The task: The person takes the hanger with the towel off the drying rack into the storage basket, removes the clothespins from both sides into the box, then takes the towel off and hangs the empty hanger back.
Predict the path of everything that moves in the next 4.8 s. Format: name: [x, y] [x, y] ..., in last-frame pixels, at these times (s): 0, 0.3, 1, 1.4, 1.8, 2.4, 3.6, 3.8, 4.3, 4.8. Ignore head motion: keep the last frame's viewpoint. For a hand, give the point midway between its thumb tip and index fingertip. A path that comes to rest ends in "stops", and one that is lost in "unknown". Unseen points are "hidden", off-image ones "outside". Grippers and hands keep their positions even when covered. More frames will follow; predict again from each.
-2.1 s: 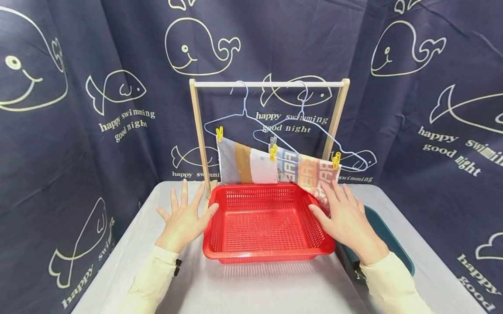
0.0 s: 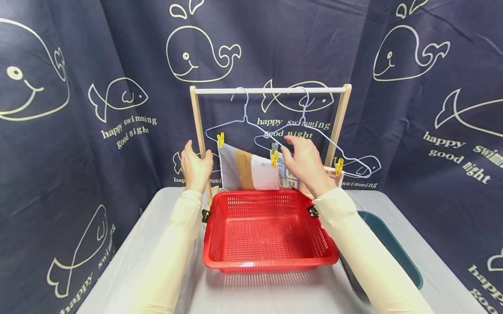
light blue wire hanger: [245, 121] [245, 121] [246, 121] [245, 121] [245, 122] [246, 121] [251, 107] [252, 104] [252, 96] [261, 97]
gray, tan and white striped towel: [248, 171] [248, 171] [248, 170] [248, 170] [248, 170] [248, 170] [254, 163] [255, 162] [254, 162] [260, 170]
yellow clothespin: [274, 159] [274, 159] [275, 158] [274, 159] [274, 159] [274, 159] [282, 147] [284, 145] [288, 141] [300, 144]
yellow clothespin: [221, 140] [221, 140] [220, 140] [220, 140] [220, 140] [221, 139] [224, 129] [225, 127] [220, 123] [224, 127]
left hand: [203, 145] [201, 145] [206, 152] [207, 154] [209, 159] stops
right hand: [289, 142] [286, 143] [285, 145] [284, 145] [284, 146] [284, 145] [293, 130] [296, 127] [302, 120] [316, 122]

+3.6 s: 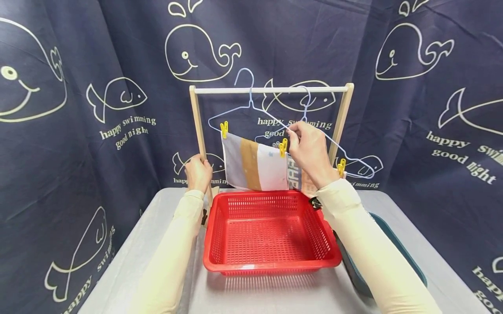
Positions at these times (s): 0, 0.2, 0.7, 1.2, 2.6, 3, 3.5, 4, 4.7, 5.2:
light blue wire hanger: [251, 106] [252, 103] [253, 95] [262, 96] [276, 101] [274, 112] [267, 133] [265, 141] [266, 148] [268, 153]
gray, tan and white striped towel: [255, 164] [255, 163] [255, 163] [261, 171] [269, 181] [268, 186] [267, 200] [265, 207] [263, 217] [263, 220]
yellow clothespin: [283, 147] [285, 145] [289, 141] [302, 145] [317, 154] [316, 161] [311, 176] [309, 183] [309, 189] [310, 193]
yellow clothespin: [224, 129] [225, 127] [220, 123] [224, 127] [230, 133] [229, 141] [225, 159] [223, 168] [220, 180] [219, 187]
left hand: [210, 162] [210, 162] [210, 162] [210, 161] [202, 161] [192, 154] [200, 145] [214, 152] [215, 166] [215, 173]
right hand: [295, 130] [297, 127] [304, 120] [317, 121] [336, 130] [333, 139] [327, 155] [325, 164] [325, 169] [325, 173]

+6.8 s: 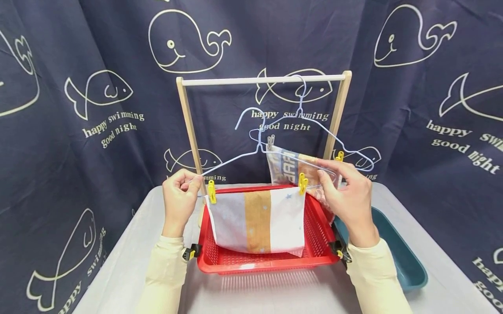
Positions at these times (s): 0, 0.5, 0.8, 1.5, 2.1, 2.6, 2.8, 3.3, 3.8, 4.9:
right hand: [326, 168] [315, 174] [311, 175] [307, 178] [308, 181] [310, 182] [310, 182] [310, 182] stops

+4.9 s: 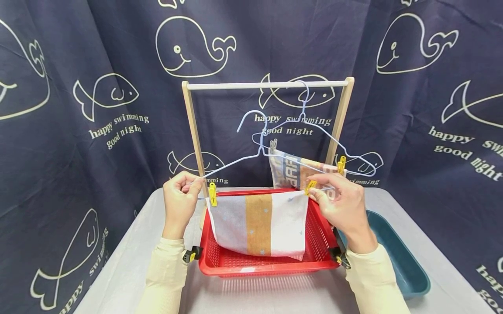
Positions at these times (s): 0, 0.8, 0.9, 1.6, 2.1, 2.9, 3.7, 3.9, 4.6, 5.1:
yellow clothespin: [310, 188] [312, 184] [313, 185] [319, 186] [326, 190] [340, 197] [354, 214] [356, 216] [361, 221] [360, 220]
right hand: [316, 184] [320, 182] [321, 183] [329, 184] [339, 187] [355, 193] [366, 208] [367, 210] [368, 215] [367, 219]

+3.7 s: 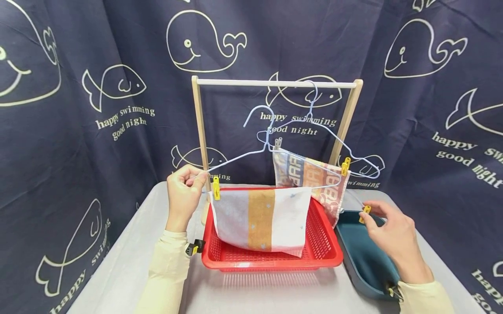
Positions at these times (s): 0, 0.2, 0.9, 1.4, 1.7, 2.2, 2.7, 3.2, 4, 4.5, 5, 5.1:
yellow clothespin: [365, 214] [366, 216] [369, 222] [368, 220] [367, 222] [357, 252] stops
right hand: [369, 209] [370, 211] [370, 216] [369, 220] [369, 222] [370, 225] [371, 225] [371, 221] [346, 198] [306, 184] [263, 180] [257, 179]

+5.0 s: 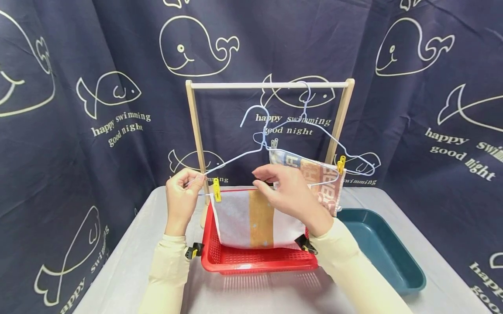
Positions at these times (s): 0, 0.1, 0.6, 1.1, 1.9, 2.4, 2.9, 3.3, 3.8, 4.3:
right hand: [259, 180] [253, 180] [231, 182] [220, 184] [219, 186] [220, 186] [220, 187] [221, 186] [222, 182] [224, 181]

